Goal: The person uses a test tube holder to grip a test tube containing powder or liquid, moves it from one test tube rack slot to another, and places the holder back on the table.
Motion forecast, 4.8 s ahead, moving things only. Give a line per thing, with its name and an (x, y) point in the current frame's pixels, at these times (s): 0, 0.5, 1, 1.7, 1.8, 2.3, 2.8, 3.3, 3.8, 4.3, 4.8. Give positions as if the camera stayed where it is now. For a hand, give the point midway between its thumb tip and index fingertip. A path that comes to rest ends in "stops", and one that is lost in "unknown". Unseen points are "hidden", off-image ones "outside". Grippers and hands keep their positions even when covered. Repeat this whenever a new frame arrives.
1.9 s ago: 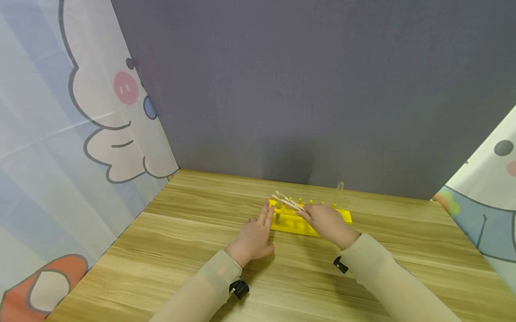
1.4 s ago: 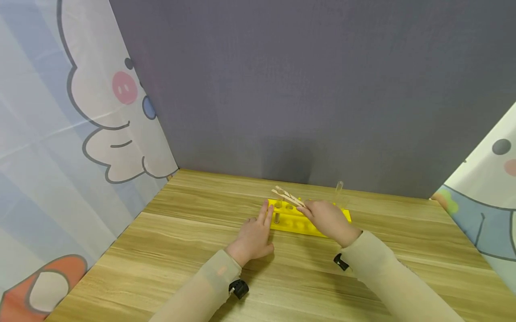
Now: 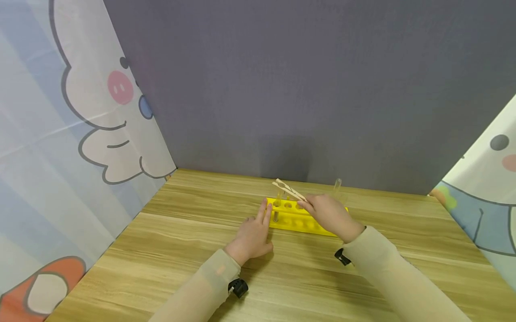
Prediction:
wooden test tube holder: (292, 191) (294, 189) (298, 191) (302, 191) (303, 191) (306, 192) (309, 192) (311, 192) (315, 194) (318, 194) (321, 195)
right hand: (303, 211) (306, 211) (308, 212) (313, 212) (313, 212) (317, 213) (321, 214) (324, 214) (327, 215) (329, 215) (335, 216)

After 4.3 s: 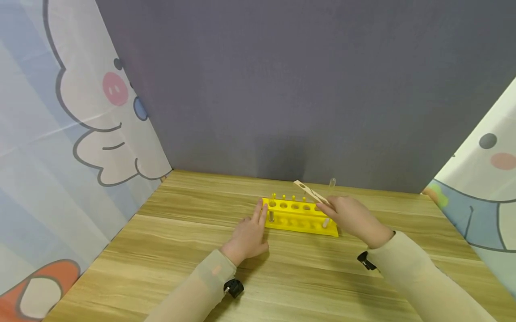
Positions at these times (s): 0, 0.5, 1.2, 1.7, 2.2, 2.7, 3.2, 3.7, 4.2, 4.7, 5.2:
wooden test tube holder: (313, 193) (316, 194) (321, 193) (325, 194) (330, 194) (336, 194) (343, 196) (345, 196) (349, 197) (352, 195) (358, 198)
right hand: (324, 214) (330, 215) (336, 215) (339, 215) (345, 215) (350, 216) (357, 218) (362, 219) (365, 220) (369, 219) (374, 221)

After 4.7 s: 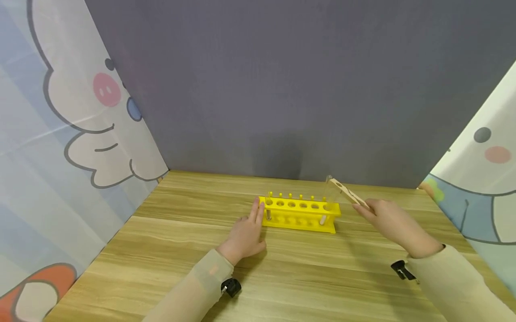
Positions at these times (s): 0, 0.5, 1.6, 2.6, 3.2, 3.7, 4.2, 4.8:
wooden test tube holder: (348, 192) (354, 195) (361, 204) (365, 210) (366, 216) (367, 218) (368, 221) (369, 226)
right hand: (365, 216) (371, 218) (377, 225) (380, 233) (381, 239) (382, 242) (381, 243) (382, 247)

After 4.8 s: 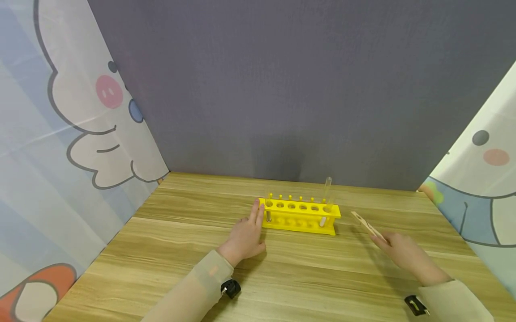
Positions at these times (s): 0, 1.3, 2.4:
wooden test tube holder: (368, 227) (365, 238) hidden

